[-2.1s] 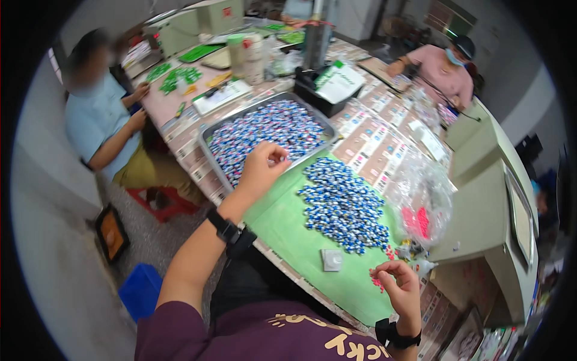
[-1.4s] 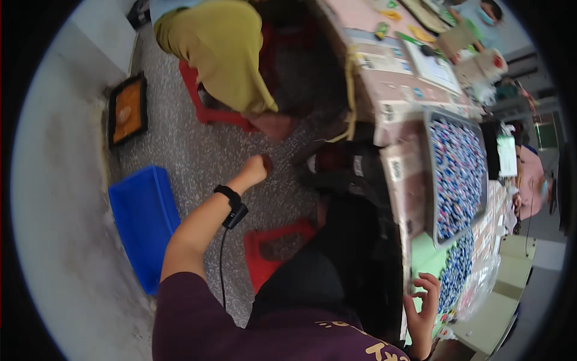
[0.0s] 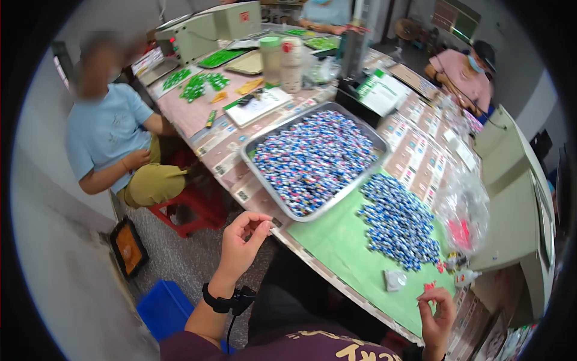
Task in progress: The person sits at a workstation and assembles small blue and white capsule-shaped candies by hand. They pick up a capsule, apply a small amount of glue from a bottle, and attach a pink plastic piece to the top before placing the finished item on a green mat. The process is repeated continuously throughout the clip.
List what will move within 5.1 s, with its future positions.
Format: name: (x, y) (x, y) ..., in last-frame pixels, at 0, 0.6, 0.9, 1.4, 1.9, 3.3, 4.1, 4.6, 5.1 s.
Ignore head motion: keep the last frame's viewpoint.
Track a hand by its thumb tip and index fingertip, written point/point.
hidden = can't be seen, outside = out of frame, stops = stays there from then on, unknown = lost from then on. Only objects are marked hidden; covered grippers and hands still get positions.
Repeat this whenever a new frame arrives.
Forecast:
blue and white capsule: hidden hidden hidden hidden hidden hidden (358, 237) (370, 256) (385, 278)
tiny pink plastic piece: hidden hidden hidden hidden hidden hidden (416, 283) (408, 284) (396, 284)
left hand: (266, 223)/(269, 219) (377, 256)/(377, 255) (373, 260)/(375, 253) (349, 252)/(352, 246) (299, 223)/(301, 214) (341, 225)/(344, 221) (356, 240)/(358, 233) (384, 279)/(389, 276) (390, 284)/(392, 283)
right hand: (422, 302)/(424, 300) (437, 289)/(439, 285) (430, 286)/(432, 283) (430, 286)/(432, 284) (430, 279)/(430, 274) (426, 287)/(426, 282) (421, 291)/(423, 286) (415, 290)/(418, 285) (397, 291)/(406, 292)

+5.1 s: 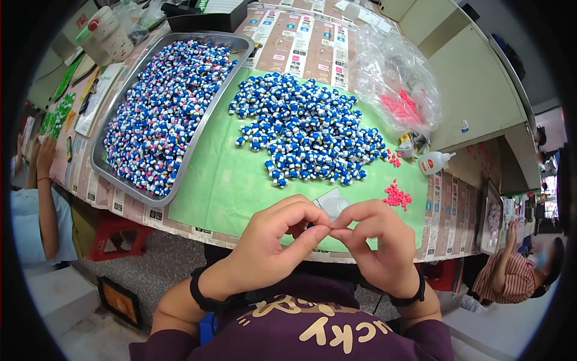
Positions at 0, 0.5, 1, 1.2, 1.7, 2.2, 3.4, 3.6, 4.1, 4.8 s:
blue and white capsule: (309, 226) (294, 211) (279, 198) (291, 198) (321, 203) (254, 197) hidden hidden hidden hidden
blue and white capsule: hidden hidden (240, 141) (240, 141) (240, 141) (240, 141) (240, 143) (241, 154) (244, 165) (244, 180)
tiny pink plastic piece: (330, 229) (339, 213) (345, 200) (350, 199) (325, 208) hidden hidden hidden hidden hidden
left hand: (320, 231)/(324, 228) (319, 226)/(326, 220) (274, 210)/(279, 189) (285, 211)/(288, 191) (313, 221)/(312, 199) (253, 206)/(244, 198) (236, 157)/(241, 138) (237, 163)/(239, 150) (238, 173)/(236, 163) (243, 190)/(242, 166)
right hand: (338, 236)/(350, 239) (350, 221)/(368, 224) (358, 201)/(365, 199) (358, 203)/(372, 204) (330, 209)/(357, 225) (379, 202)/(402, 202) (390, 206)/(390, 202) (403, 191)/(404, 189) (410, 185)/(413, 182) (401, 188)/(404, 182)

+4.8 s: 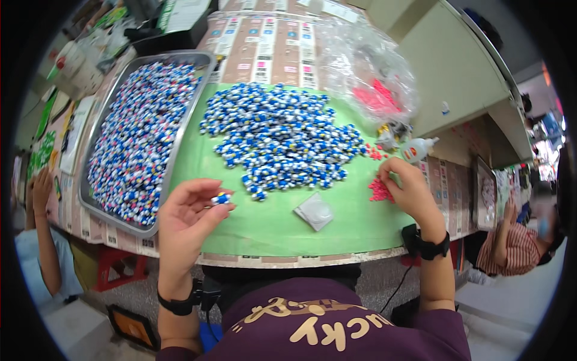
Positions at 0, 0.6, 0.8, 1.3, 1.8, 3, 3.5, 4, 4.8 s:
blue and white capsule: (222, 199) (231, 215) (251, 215) (283, 236) (259, 220) (230, 198) hidden hidden hidden
blue and white capsule: hidden hidden hidden hidden hidden hidden hidden (222, 175) (229, 187)
tiny pink plastic piece: hidden hidden (371, 199) (310, 241) (328, 206) hidden hidden hidden hidden
left hand: (223, 209)/(219, 186) (238, 223)/(237, 206) (262, 224)/(269, 212) (303, 241)/(306, 238) (268, 228)/(274, 208) (225, 205)/(221, 203) (179, 175)/(171, 155) (215, 184)/(220, 166) (226, 194)/(229, 176)
right hand: (385, 180)/(388, 174) (388, 174)/(394, 172) (377, 199)/(395, 196) (317, 244)/(331, 245) (345, 204)/(341, 205) (355, 190)/(369, 186) (401, 191)/(403, 187) (401, 194)/(403, 191) (403, 207)/(406, 204)

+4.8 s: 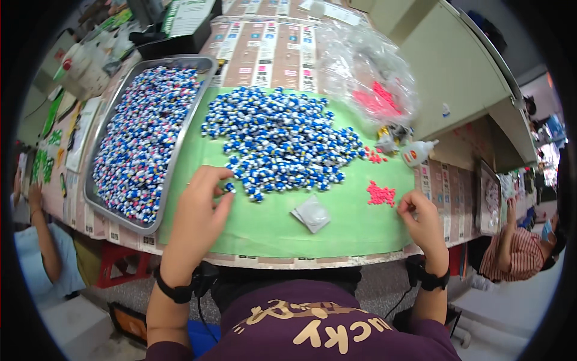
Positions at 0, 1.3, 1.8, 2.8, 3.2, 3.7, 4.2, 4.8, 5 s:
blue and white capsule: (229, 188) (245, 207) (249, 208) (257, 209) (282, 211) (235, 207) hidden hidden hidden
blue and white capsule: hidden hidden hidden hidden hidden hidden hidden (208, 192) (219, 202)
tiny pink plastic piece: hidden hidden (307, 236) (322, 206) (286, 217) hidden hidden hidden hidden
left hand: (227, 195)/(229, 177) (247, 220)/(250, 198) (297, 239)/(304, 234) (253, 222)/(255, 201) (279, 226)/(277, 202) (228, 214)/(224, 211) (205, 178)/(206, 160) (212, 199)/(212, 180) (231, 207)/(231, 196)
right hand: (404, 211)/(407, 207) (404, 207)/(407, 203) (316, 238)/(320, 239) (334, 204)/(341, 205) (298, 217)/(319, 223) (327, 211)/(355, 209) (410, 194)/(416, 192) (398, 205)/(401, 202) (397, 204)/(401, 200)

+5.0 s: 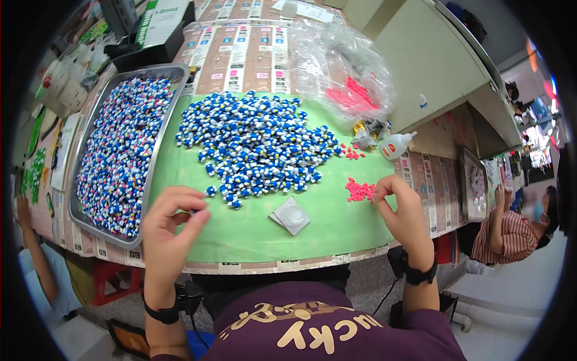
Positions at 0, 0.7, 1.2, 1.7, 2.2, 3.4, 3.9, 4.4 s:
blue and white capsule: (195, 212) hidden hidden (247, 204) (263, 202) hidden hidden hidden
blue and white capsule: (211, 191) (211, 191) (211, 191) (211, 191) (211, 191) (230, 209) hidden hidden
tiny pink plastic piece: (373, 199) (278, 232) (301, 207) (292, 208) (267, 207) hidden hidden hidden
left hand: (207, 216)/(206, 205) (273, 234)/(281, 228) (258, 226)/(268, 209) (244, 216)/(244, 193) (262, 218)/(258, 202) (232, 214)/(231, 207) (221, 206)/(226, 196) (266, 232)/(269, 233)
right hand: (376, 199)/(379, 195) (292, 237)/(286, 236) (318, 206)/(311, 207) (308, 206)/(307, 204) (277, 209)/(287, 209) (354, 202)/(354, 199) (316, 203)/(317, 198) (274, 247)/(283, 243)

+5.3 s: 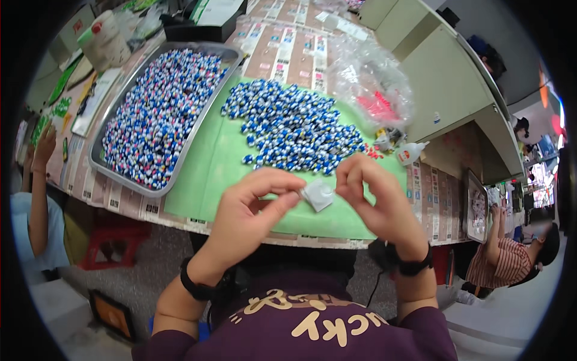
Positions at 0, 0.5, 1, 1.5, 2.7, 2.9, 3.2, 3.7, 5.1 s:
blue and white capsule: hidden (275, 177) (309, 177) (317, 181) hidden hidden hidden hidden hidden
blue and white capsule: hidden hidden hidden hidden (249, 160) (250, 163) (240, 161) hidden (299, 182)
tiny pink plastic piece: (336, 190) (330, 184) (326, 183) (320, 182) hidden hidden hidden hidden hidden
tiny pink plastic piece: hidden hidden hidden hidden (384, 199) (381, 201) (374, 195) (337, 205) (322, 188)
left hand: (296, 199)/(303, 188) (270, 186)/(275, 170) (302, 188)/(301, 169) (312, 195)/(312, 180) (237, 161)/(240, 143) (246, 170)/(250, 154) (248, 169)/(252, 157) (327, 211)/(333, 205) (294, 195)/(296, 173)
right hand: (346, 197)/(351, 192) (343, 181)/(341, 179) (331, 183)/(354, 181) (323, 188)/(345, 186) (390, 201)/(395, 201) (385, 204)/(390, 202) (377, 199)/(384, 197) (344, 212)/(355, 207) (332, 186)/(354, 189)

